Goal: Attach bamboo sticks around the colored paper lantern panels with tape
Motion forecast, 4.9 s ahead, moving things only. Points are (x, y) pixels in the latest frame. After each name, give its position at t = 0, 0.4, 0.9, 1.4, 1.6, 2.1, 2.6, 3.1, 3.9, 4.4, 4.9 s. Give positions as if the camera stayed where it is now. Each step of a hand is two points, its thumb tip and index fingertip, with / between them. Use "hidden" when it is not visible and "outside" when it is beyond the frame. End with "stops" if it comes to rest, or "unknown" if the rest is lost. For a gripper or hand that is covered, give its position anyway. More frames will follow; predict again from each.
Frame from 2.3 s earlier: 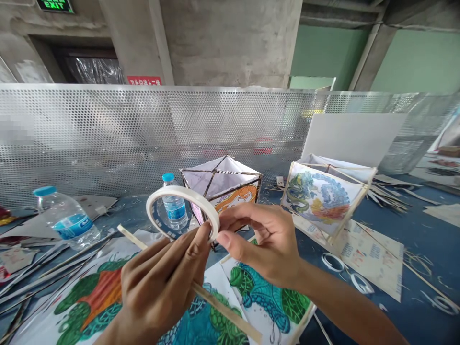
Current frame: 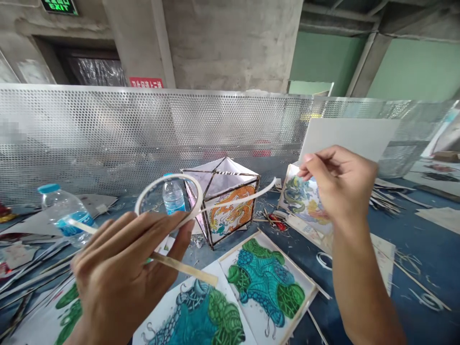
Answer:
white tape roll: (169, 201) (161, 203) (164, 230) (82, 265) (131, 265) hidden hidden hidden hidden hidden hidden
pale bamboo stick: (151, 255) (103, 258) (151, 270) (81, 292) (127, 267) (179, 260) (204, 235) (198, 218) (212, 214) (211, 215) (207, 220)
strip of white tape: (241, 199) (241, 219) (241, 250) (241, 295) (241, 285) (264, 287) (234, 239) (240, 237) (222, 234) (220, 233) (218, 238)
left hand: (186, 225)/(190, 221) (187, 235)/(198, 229) (190, 244)/(199, 231) (127, 263)/(137, 246) (146, 254)/(146, 242) (188, 225)/(206, 202) (208, 214)/(218, 206) (198, 210)/(197, 206) (209, 218)/(213, 209) (206, 215)/(213, 212) (205, 214)/(208, 219)
right hand: (304, 157)/(305, 164) (212, 232)/(209, 226) (219, 238)/(210, 237) (236, 289)/(232, 306) (250, 301)/(244, 290) (273, 257)/(257, 259) (230, 225)/(230, 229) (224, 219)/(225, 222) (207, 219)/(211, 217) (205, 219)/(208, 217) (197, 229)/(203, 227)

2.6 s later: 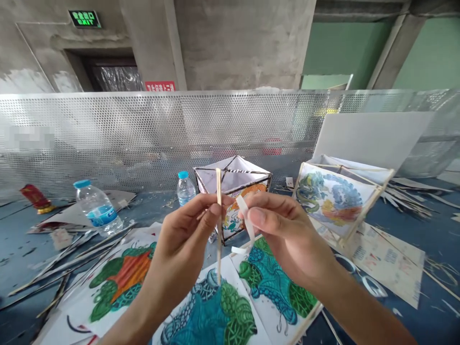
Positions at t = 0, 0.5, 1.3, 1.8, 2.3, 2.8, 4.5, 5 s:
pale bamboo stick: (219, 225) (213, 210) (226, 207) (226, 207) (222, 212) (207, 210) (150, 208) (138, 202)
strip of white tape: (250, 228) (255, 228) (237, 225) (235, 224) (233, 229) (206, 233) (156, 214) (146, 211)
left hand: (223, 206)/(232, 199) (212, 203)/(212, 199) (223, 211)/(227, 202) (220, 207)/(227, 205) (220, 206)/(222, 211) (201, 195)/(201, 195) unknown
right hand: (246, 215)/(246, 220) (239, 211)/(239, 213) (223, 210)/(226, 209) (221, 210)/(223, 210) (214, 219)/(219, 218) (190, 280)/(203, 203) (188, 253)/(195, 228) (185, 262)/(180, 267)

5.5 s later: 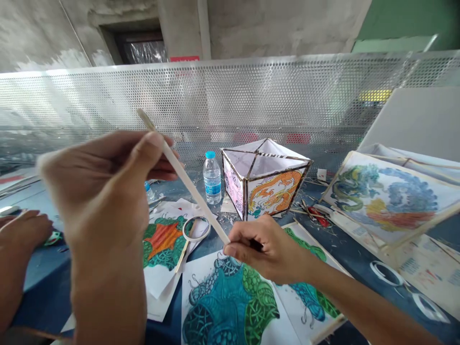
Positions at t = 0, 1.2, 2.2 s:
pale bamboo stick: (187, 182) (270, 231) (249, 225)
left hand: (167, 137)/(171, 138) (271, 213)/(288, 215) (255, 214)/(273, 205)
right hand: (222, 260)/(234, 262) (288, 203)/(291, 209) (286, 201)/(274, 202)

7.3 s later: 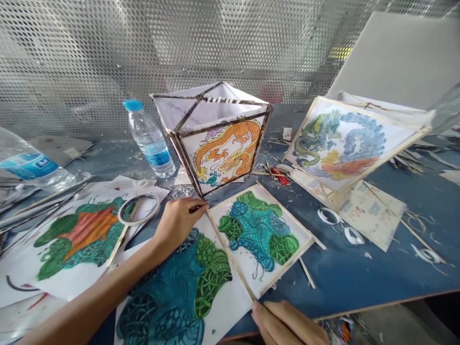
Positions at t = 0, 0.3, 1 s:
left hand: (207, 205)/(208, 206) (207, 205)/(208, 205) (222, 288)/(240, 256)

